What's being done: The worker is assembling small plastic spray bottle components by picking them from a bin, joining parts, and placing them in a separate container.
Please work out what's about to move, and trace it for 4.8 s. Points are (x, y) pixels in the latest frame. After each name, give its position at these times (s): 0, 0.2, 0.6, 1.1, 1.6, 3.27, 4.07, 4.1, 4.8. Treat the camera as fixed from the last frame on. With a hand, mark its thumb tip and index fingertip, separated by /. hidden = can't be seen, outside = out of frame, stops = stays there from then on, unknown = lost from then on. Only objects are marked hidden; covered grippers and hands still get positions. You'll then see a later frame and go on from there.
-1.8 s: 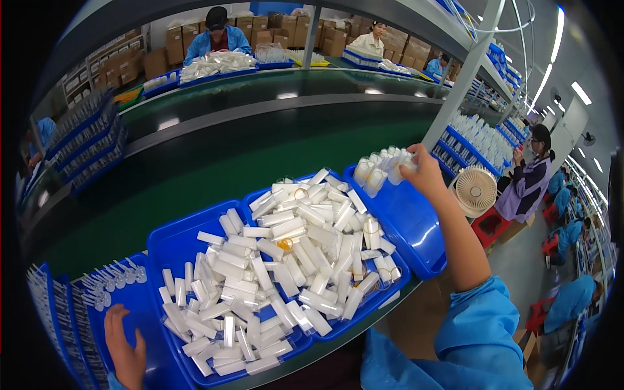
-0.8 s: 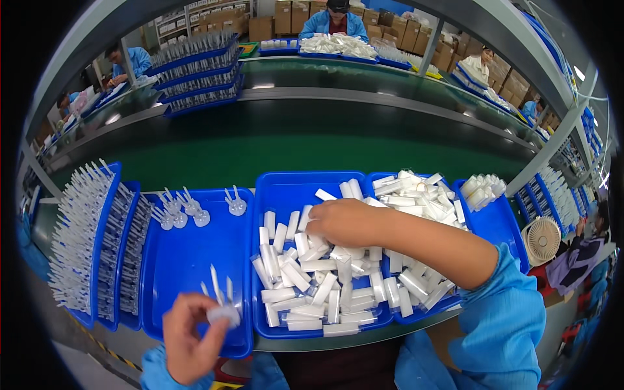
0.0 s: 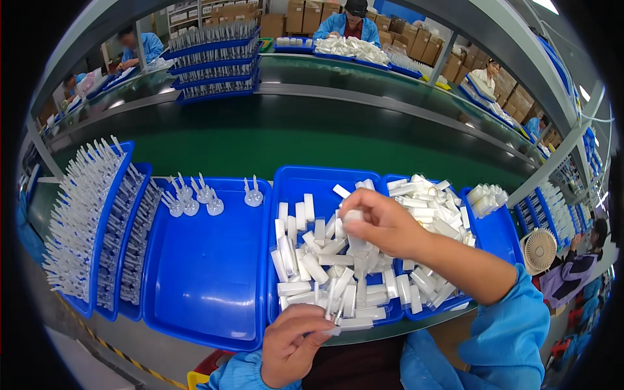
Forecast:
clear pronged plastic base: (331, 325) (354, 325) (355, 319) (359, 318) (341, 321) (327, 310) (318, 308) (311, 304) (288, 316)
white tube with clear casing: (355, 232) (368, 254) (378, 262) (381, 271) (359, 300) (347, 288) (342, 298) (336, 294) (316, 289)
white tube with clear casing: hidden hidden hidden hidden hidden (344, 252) (334, 280) (324, 273) (293, 279)
left hand: (327, 330)/(325, 323) (349, 332)/(351, 326) (351, 324)/(355, 315) (352, 324)/(357, 319) (345, 328)/(335, 313) (331, 313)/(332, 306) (318, 311)/(305, 295) (310, 307)/(301, 292) (288, 315)/(279, 305)
right hand: (344, 227)/(336, 215) (366, 228)/(354, 216) (379, 243)/(370, 248) (380, 256)/(377, 259) (358, 287)/(357, 285) (337, 249)/(347, 246) (336, 283)/(335, 263) (337, 279)/(333, 255) (333, 218)/(327, 212)

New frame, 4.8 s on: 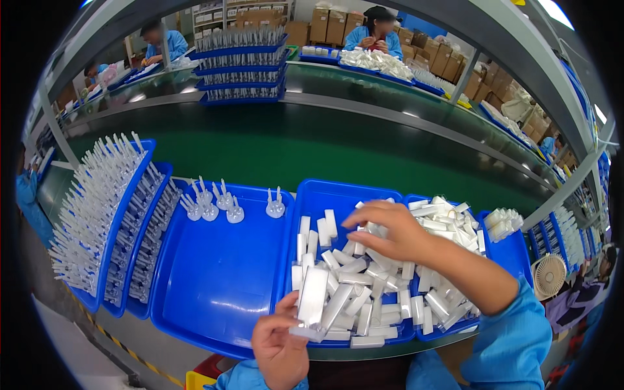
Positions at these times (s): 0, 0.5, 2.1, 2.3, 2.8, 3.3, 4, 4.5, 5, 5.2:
clear pronged plastic base: (306, 332) (326, 330) (321, 329) (324, 334) (344, 334) (353, 341) (379, 351) hidden hidden hidden
white tube with clear casing: (334, 306) (328, 300) hidden hidden hidden hidden (375, 320) (373, 340) (372, 357) (365, 344)
white tube with clear casing: (312, 295) (340, 301) (337, 299) hidden hidden hidden hidden hidden (382, 362) (374, 348)
white tube with clear casing: hidden (346, 232) (325, 296) (331, 304) (362, 308) (375, 319) (399, 336) (386, 355) (374, 371) (366, 358)
white tube with clear casing: (331, 223) (331, 223) (331, 223) (317, 224) (360, 267) (381, 285) (397, 320) (389, 366) (383, 365) (377, 353)
left hand: (304, 330)/(296, 319) (329, 333)/(327, 327) (326, 335)/(314, 327) (326, 338)/(315, 330) (346, 338)/(346, 334) (351, 343)/(357, 338) (374, 353)/(359, 325) (395, 389)/(388, 331) outside/(387, 375) (392, 378)/(384, 358)
right hand: (356, 237)/(350, 230) (339, 231)/(329, 214) (326, 271)/(325, 257) (325, 234)/(327, 222) (356, 265)/(341, 253) (376, 288)/(377, 278) (384, 326)/(384, 319) outside/(380, 385) (481, 264)/(482, 254) (477, 256)/(479, 255)

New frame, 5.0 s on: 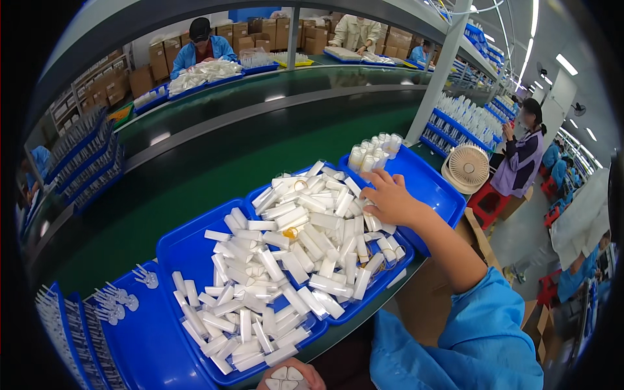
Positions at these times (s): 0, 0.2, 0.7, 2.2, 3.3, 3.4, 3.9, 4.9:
white tube with clear casing: (279, 374) (262, 367) (248, 366) (414, 141) hidden hidden hidden hidden
white tube with clear casing: (293, 373) (274, 366) (256, 364) (418, 139) hidden hidden hidden hidden
white tube with clear casing: (291, 385) (273, 377) (259, 376) (419, 144) hidden hidden hidden hidden
white tube with clear casing: (275, 385) (259, 378) (243, 378) (413, 145) hidden hidden hidden hidden
clear pronged plastic base: hidden hidden hidden hidden (131, 308) (143, 328) (194, 380) (263, 366)
white tube with clear casing: hidden hidden hidden hidden (236, 225) (237, 228) (227, 269) (266, 314)
yellow rubber band: hidden (357, 198) (276, 345) hidden hidden hidden hidden hidden
left hand: outside/(310, 383) (315, 384)/(294, 369) (296, 385)/(283, 362) (167, 370)/(135, 337) (133, 312)/(130, 310) (146, 335)/(141, 332) outside (271, 369)/(263, 364)
right hand: (370, 208)/(365, 197) (360, 204)/(362, 201) (287, 334)/(286, 330) (409, 139)/(418, 125) (256, 240)/(249, 230) (254, 247)/(248, 238) (214, 256)/(206, 249) (257, 304)/(261, 298)

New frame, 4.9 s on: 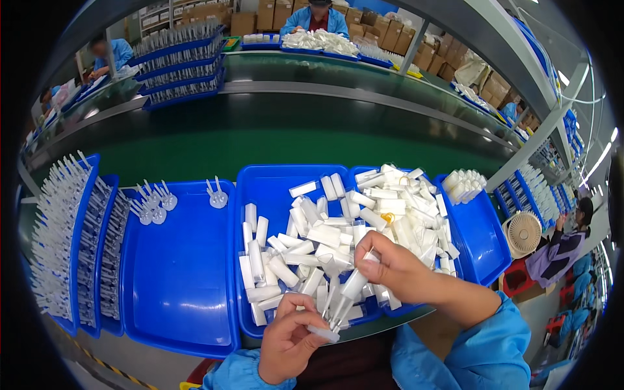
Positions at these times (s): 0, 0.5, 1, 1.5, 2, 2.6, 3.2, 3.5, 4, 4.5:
clear pronged plastic base: (325, 330) (313, 331) (289, 323) (308, 319) (314, 324) (272, 315) (297, 314) (296, 315) (306, 343) (283, 324)
white tube with clear casing: (358, 279) (328, 310) (302, 292) (328, 297) (333, 306) (288, 287) (300, 288) hidden hidden hidden
white tube with clear casing: hidden hidden (296, 207) (315, 247) (329, 275) (274, 283) (312, 288) (309, 293) (301, 309) hidden
white tube with clear casing: (303, 189) (303, 189) (303, 189) (303, 189) (303, 189) (302, 188) (310, 244) (315, 252) (325, 322) (289, 293)
left hand: (333, 335)/(324, 328) (319, 333)/(300, 321) (293, 328)/(276, 315) (306, 322)/(309, 312) (310, 330)/(315, 324) (276, 315)/(260, 306) (296, 315)/(299, 311) (297, 314)/(301, 308) (312, 342)/(297, 332) (283, 323)/(274, 313)
right hand: (357, 266)/(357, 262) (327, 303)/(323, 297) (298, 224)/(287, 192) (313, 243)/(289, 222) (337, 292)/(315, 270) (309, 191)/(295, 183) (303, 230)/(284, 219) (310, 253)/(311, 241) (324, 325)/(316, 312) (299, 212)/(294, 196)

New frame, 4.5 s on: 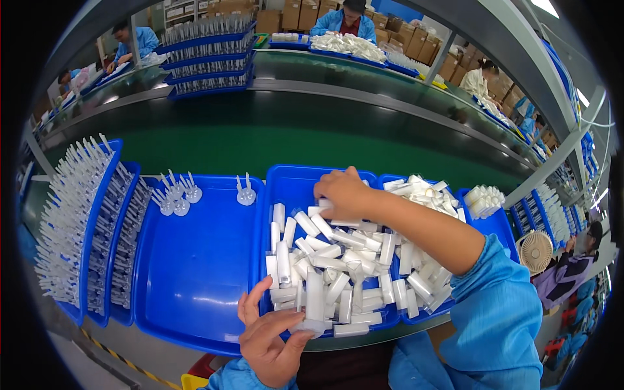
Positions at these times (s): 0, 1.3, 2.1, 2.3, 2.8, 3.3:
clear pronged plastic base: (309, 327) (348, 338) hidden hidden hidden hidden
white tube with clear casing: hidden (343, 308) (363, 346) (368, 355) (364, 336) (353, 343)
white tube with clear casing: hidden hidden hidden (377, 360) (374, 340) (361, 344)
white tube with clear casing: (314, 295) (373, 316) (396, 358) (401, 367) (396, 350) (394, 355)
white tube with clear casing: (327, 205) (380, 282) (396, 365) (377, 365) (375, 347) (368, 353)
yellow rubber band: hidden hidden hidden hidden (461, 281) (398, 333)
left hand: (309, 325)/(301, 315) (349, 345)/(354, 336) outside/(396, 339) outside/(387, 366) (387, 365)/(384, 349) outside/(371, 367)
right hand: (325, 216)/(321, 199) (369, 287)/(374, 272) outside/(379, 386) (418, 344)/(423, 333) (463, 282)/(468, 281) (408, 323)/(407, 324)

